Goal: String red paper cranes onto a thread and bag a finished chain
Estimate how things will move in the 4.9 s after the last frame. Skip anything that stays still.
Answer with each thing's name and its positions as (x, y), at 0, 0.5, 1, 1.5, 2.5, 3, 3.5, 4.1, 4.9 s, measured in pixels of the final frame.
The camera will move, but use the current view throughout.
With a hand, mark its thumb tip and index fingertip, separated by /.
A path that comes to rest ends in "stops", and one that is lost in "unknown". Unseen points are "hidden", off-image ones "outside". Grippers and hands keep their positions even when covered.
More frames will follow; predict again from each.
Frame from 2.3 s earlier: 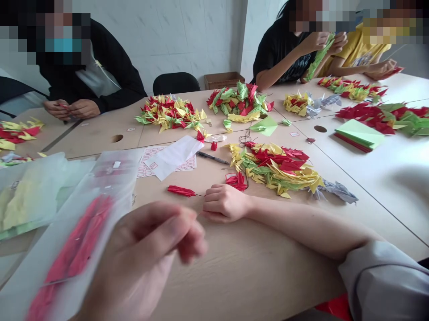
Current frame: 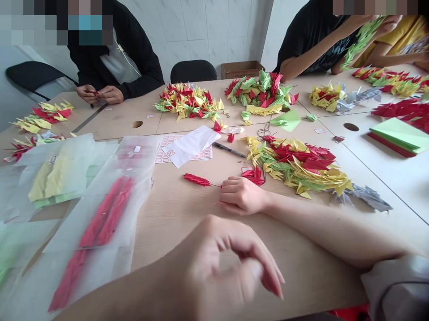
stacked chain of red paper cranes: (197, 180) (197, 180) (197, 180) (197, 180) (197, 180) (202, 182) (207, 184) (212, 178) (214, 178)
red paper crane: hidden (226, 187) (223, 182) (223, 176) (221, 179) (220, 175) (219, 178) (229, 163) (226, 165)
left hand: (260, 268)/(275, 301) (250, 219)/(231, 234) (226, 187)/(224, 181) (225, 179)/(225, 183) (222, 180)/(225, 181) (217, 177)/(219, 180) (221, 179)/(220, 181) (220, 179)/(219, 181) (221, 179)/(224, 179)
right hand: (219, 206)/(228, 207) (227, 191)/(223, 177) (232, 181)/(229, 183) (231, 167)/(224, 168) (223, 175)/(223, 178) (222, 175)/(222, 175) (223, 176)/(222, 178) (230, 157)/(232, 163) (227, 162)/(230, 165)

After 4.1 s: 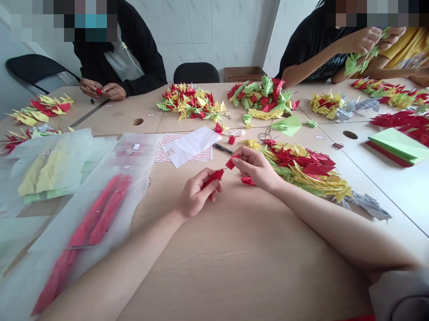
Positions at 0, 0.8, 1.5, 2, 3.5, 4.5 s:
stacked chain of red paper cranes: (213, 178) (214, 179) (215, 179) (215, 178) (216, 188) (212, 193)
left hand: (220, 180)/(219, 183) (221, 180)/(224, 181) (222, 182)/(222, 180) (220, 181)/(223, 180) (217, 173)/(228, 189) (219, 174)/(226, 191)
right hand: (231, 158)/(233, 164) (228, 163)/(231, 167) (227, 166)/(228, 171) (229, 163)/(225, 171) (222, 176)/(224, 181) (232, 167)/(232, 171)

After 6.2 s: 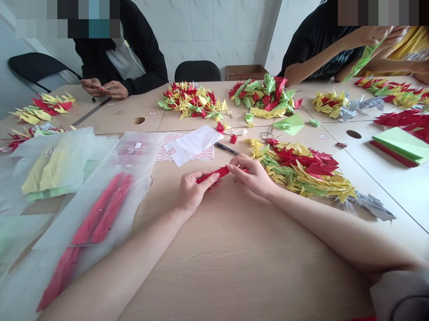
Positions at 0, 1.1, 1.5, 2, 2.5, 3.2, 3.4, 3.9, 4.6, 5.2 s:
stacked chain of red paper cranes: (213, 175) (209, 172) (201, 173) (191, 174) stops
loose bunch of red paper cranes: hidden (246, 176) (251, 173) (231, 181) (238, 179) (237, 181) (245, 183) (236, 185) hidden hidden
red paper crane: hidden hidden hidden hidden (221, 184) (221, 183) (224, 182) (221, 181) (227, 177) (222, 174)
left hand: (220, 174)/(220, 175) (208, 173)/(210, 171) (205, 179)/(211, 168) (223, 187)/(223, 182) (218, 188)/(219, 186) (222, 186)/(220, 185) (221, 187)/(222, 183) (215, 187)/(226, 177) (225, 183)/(224, 177) (225, 180)/(222, 179)
right hand: (227, 168)/(229, 174) (238, 158)/(227, 154) (248, 178)/(250, 171) (229, 186)/(228, 181) (234, 185)/(228, 178) (236, 187)/(231, 182) (240, 188)/(238, 181) (235, 190)/(230, 188) (231, 182)/(229, 181) (228, 174)/(225, 174)

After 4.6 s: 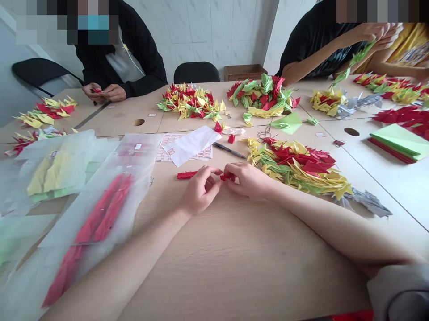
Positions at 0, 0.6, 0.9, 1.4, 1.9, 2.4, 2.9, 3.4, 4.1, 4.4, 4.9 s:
left hand: (223, 183)/(222, 176) (223, 179)/(220, 179) (221, 180)/(221, 180) (219, 179)/(220, 179) (221, 182)/(220, 183) (218, 178)/(218, 177) (219, 178)/(221, 180) (222, 180)/(221, 178) (220, 183)/(221, 187) stops
right hand: (228, 181)/(227, 180) (226, 173)/(223, 173) (225, 181)/(229, 176) (223, 181)/(221, 177) (222, 177)/(223, 180) (223, 177)/(225, 179) (223, 178)/(226, 180) (225, 172)/(225, 173) (225, 182)/(225, 181) (225, 180)/(224, 181) (224, 175)/(224, 177)

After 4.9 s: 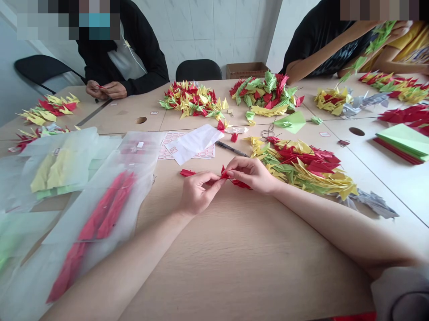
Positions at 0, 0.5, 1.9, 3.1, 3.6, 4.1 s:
right hand: (228, 173)/(227, 176) (228, 174)/(228, 176) (227, 173)/(227, 174) (230, 171)/(229, 172) (225, 186)/(225, 169) (227, 173)/(228, 179)

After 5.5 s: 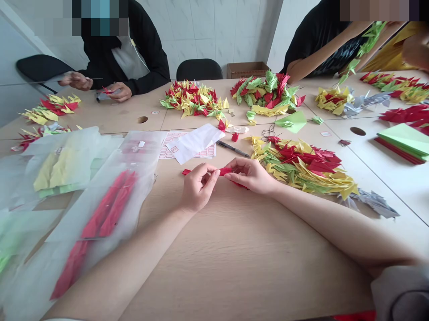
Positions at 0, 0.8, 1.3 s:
stacked chain of red paper cranes: (186, 172) (203, 178) (206, 167)
left hand: (220, 174)/(219, 178) (221, 174)/(221, 176) (209, 167)/(210, 167)
right hand: (226, 174)/(225, 174) (229, 174)/(226, 164) (236, 175)/(230, 169)

